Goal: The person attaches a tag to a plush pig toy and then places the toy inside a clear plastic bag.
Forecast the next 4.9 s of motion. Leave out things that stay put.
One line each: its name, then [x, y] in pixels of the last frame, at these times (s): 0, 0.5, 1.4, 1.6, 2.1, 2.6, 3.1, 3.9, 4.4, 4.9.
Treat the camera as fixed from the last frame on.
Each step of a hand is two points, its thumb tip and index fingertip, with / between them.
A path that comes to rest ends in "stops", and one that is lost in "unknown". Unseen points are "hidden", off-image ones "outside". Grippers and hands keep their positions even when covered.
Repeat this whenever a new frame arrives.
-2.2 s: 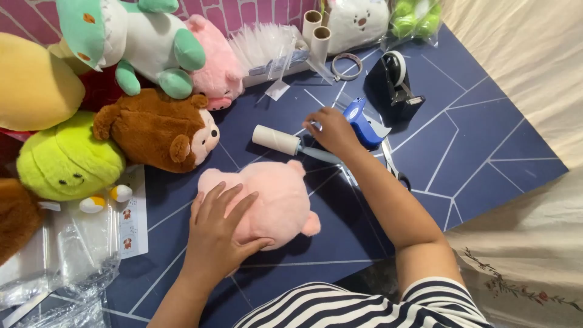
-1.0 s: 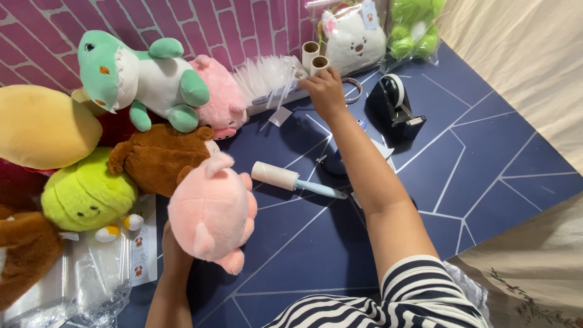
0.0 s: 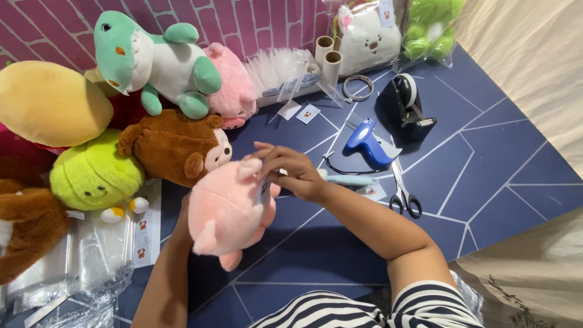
pink plush pig: [231, 211] [238, 233] [250, 236] [253, 234] [250, 231] [251, 231] [232, 234] [227, 236] stops
small blue paper tag: [266, 185] [258, 200] [267, 204] [261, 201] [258, 201] [259, 204] [249, 204] [242, 203] [241, 205] [240, 209]
blue tagging gun: [369, 143] [369, 143] [369, 143] [369, 143] [369, 143] [364, 140] [338, 173] [283, 222] [279, 219] [275, 222]
left hand: [220, 210]/[225, 191] [187, 191]/[201, 179] [253, 192]/[255, 195] [261, 207]/[249, 199] [250, 199]/[250, 197] [253, 202]/[248, 201] [246, 202]/[240, 191] [238, 203]/[235, 184] [239, 199]/[244, 187] [234, 201]/[237, 197]
right hand: [267, 174]/[258, 179] [261, 186]/[249, 178] [263, 197]/[260, 188] [257, 192]/[259, 182] [414, 90]/[415, 87] [368, 159]/[378, 134] [331, 186]/[326, 158] [288, 225]/[279, 198] [285, 221]/[279, 195] [280, 221]/[273, 199]

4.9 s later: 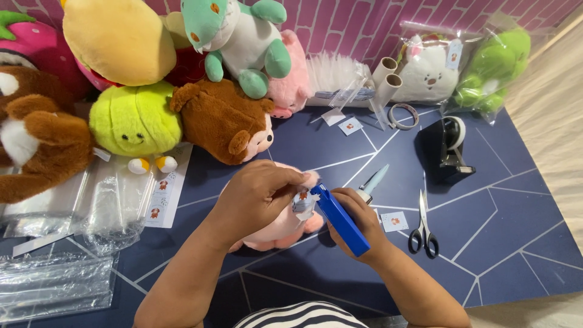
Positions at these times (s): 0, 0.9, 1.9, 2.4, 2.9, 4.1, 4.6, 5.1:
pink plush pig: [281, 219] [276, 222] [272, 213] [277, 214] [265, 206] [264, 200] [295, 164] [297, 170]
small blue paper tag: [302, 196] [300, 198] [290, 184] [308, 203] [299, 182] [308, 197] [338, 163] [342, 171]
blue tagging gun: [340, 219] [329, 219] [395, 160] [398, 163] [406, 176] stops
clear plastic bag: [56, 282] [56, 282] [56, 282] [56, 282] [56, 282] [7, 299] [139, 319] [221, 262]
left hand: [300, 187]/[306, 183] [302, 192]/[302, 185] [285, 173]/[287, 155] [294, 253]/[296, 159] [258, 227]/[236, 173] [125, 299]/[88, 284] outside [144, 243]/[130, 250]
right hand: [328, 220]/[327, 195] [313, 210]/[315, 201] [382, 168]/[404, 153] [398, 174]/[412, 156] [362, 172]/[358, 163] [269, 231]/[294, 184] [296, 195]/[328, 180] [347, 247]/[319, 217]

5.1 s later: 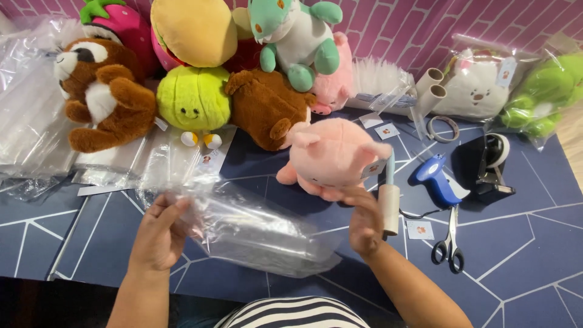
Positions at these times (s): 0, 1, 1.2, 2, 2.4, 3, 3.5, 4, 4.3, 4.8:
pink plush pig: [332, 159] [332, 159] [332, 159] [332, 159] [332, 159] [332, 159] [324, 166] [388, 168] [333, 216] [315, 235]
small blue paper tag: [373, 168] [373, 168] [373, 168] [373, 168] [373, 168] hidden hidden [400, 240] [360, 266] [319, 295]
clear plastic bag: [251, 230] [256, 228] [253, 248] [223, 240] [223, 234] [218, 235] [213, 239] [233, 240] [220, 228] [220, 209]
left hand: [188, 202]/[176, 206] [206, 221]/[158, 190] [191, 294]/[251, 248] [105, 213]/[101, 200] [146, 231]/[128, 189] [289, 220]/[277, 196] [258, 218]/[263, 217] [295, 226]/[294, 216] [281, 225]/[293, 211] [272, 204]/[283, 194]
right hand: [371, 232]/[347, 202] [293, 237]/[284, 229] [284, 256]/[273, 226] [293, 219]/[286, 207] [290, 224]/[287, 201] [350, 158]/[367, 114] [332, 197]/[332, 132] [436, 207]/[419, 183] [374, 230]/[364, 215] [420, 189]/[409, 220]

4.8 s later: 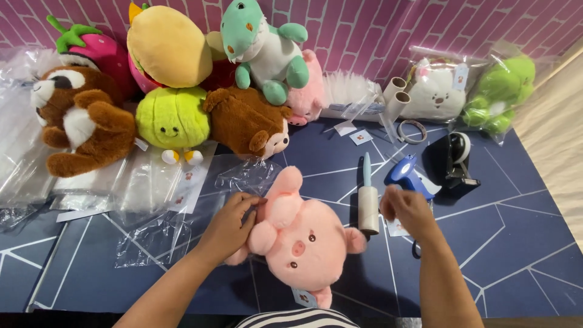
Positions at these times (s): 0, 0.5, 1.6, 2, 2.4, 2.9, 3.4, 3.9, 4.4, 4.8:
pink plush pig: [297, 239] [295, 236] [297, 246] [299, 240] [303, 239] [301, 240] [294, 239] [296, 240] [283, 235] [280, 212]
small blue paper tag: [304, 297] hidden hidden hidden hidden hidden hidden hidden hidden [256, 277]
clear plastic bag: [200, 219] [197, 209] [213, 217] [220, 208] [229, 193] [235, 191] [232, 190] [241, 199] [252, 200] [264, 183]
left hand: [253, 212]/[264, 202] [251, 211]/[260, 201] [237, 261]/[238, 238] [252, 238]/[263, 229] [277, 245]/[280, 247] [263, 257]/[221, 265] [262, 256]/[253, 236] [257, 254]/[248, 259] [248, 245]/[242, 250] [264, 247]/[245, 214]
right hand: [390, 186]/[384, 216] [274, 190]/[270, 180] [311, 203]/[294, 198] [305, 194]/[311, 193] [322, 204]/[327, 202] [322, 207]/[326, 204] [317, 203]/[308, 200] [320, 203]/[310, 200] [339, 245]/[307, 199] [312, 235]/[312, 189]

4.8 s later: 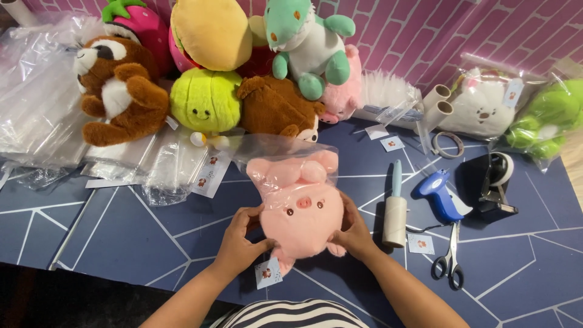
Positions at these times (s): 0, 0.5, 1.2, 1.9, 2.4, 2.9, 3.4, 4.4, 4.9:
pink plush pig: [299, 210] [312, 189] [306, 187] [310, 184] [311, 183] [293, 196] [294, 203] [285, 209] [281, 202]
small blue paper tag: [267, 272] [275, 243] [270, 244] [275, 239] [280, 247] [288, 269] [315, 284] [351, 226] [344, 176]
clear plastic bag: [287, 178] [304, 169] [302, 171] [307, 175] [308, 180] [293, 196] [294, 206] [290, 210] [283, 196]
left hand: [279, 243]/[263, 206] [285, 218]/[269, 175] [288, 223]/[281, 205] [286, 222]/[273, 201] [291, 230]/[287, 201] [274, 248]/[274, 236] [312, 285]/[304, 279] [251, 249]/[229, 216] [283, 293]/[289, 260]
right hand: [329, 239]/[335, 191] [332, 235]/[358, 189] [323, 227]/[347, 210] [326, 224]/[346, 207] [333, 222]/[348, 205] [327, 221]/[336, 204] [359, 209]/[359, 201] [346, 224]/[339, 211] [339, 180]/[341, 169]

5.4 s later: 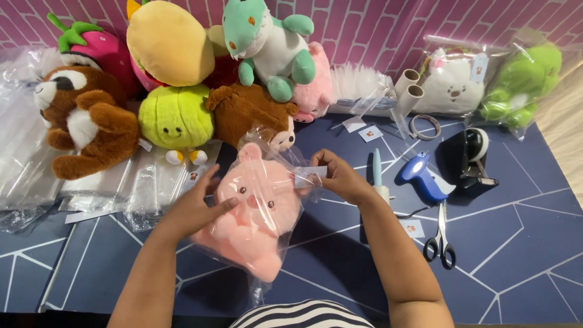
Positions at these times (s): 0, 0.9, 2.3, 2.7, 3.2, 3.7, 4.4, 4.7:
pink plush pig: [255, 211] [268, 241] [262, 189] [274, 193] [281, 191] [280, 188] [279, 178] [275, 179]
small blue paper tag: [310, 177] [302, 210] [300, 182] [315, 191] [319, 190] [317, 191] [312, 184] [310, 185]
clear plastic bag: [258, 208] [268, 235] [268, 169] [275, 175] [281, 172] [282, 167] [279, 162] [277, 162]
left hand: [240, 205]/[218, 167] [244, 200]/[251, 218] [189, 120]/[200, 119] [210, 132]/[207, 124] [216, 141]/[188, 100] [211, 132]/[205, 100] [239, 139]/[239, 145] [235, 136]/[234, 137]
right hand: [304, 184]/[310, 172] [307, 204]/[311, 207] [337, 127]/[334, 123] [351, 125]/[342, 122] [364, 128]/[354, 129] [367, 130]/[357, 133] [316, 171]/[307, 141] [322, 169]/[310, 138]

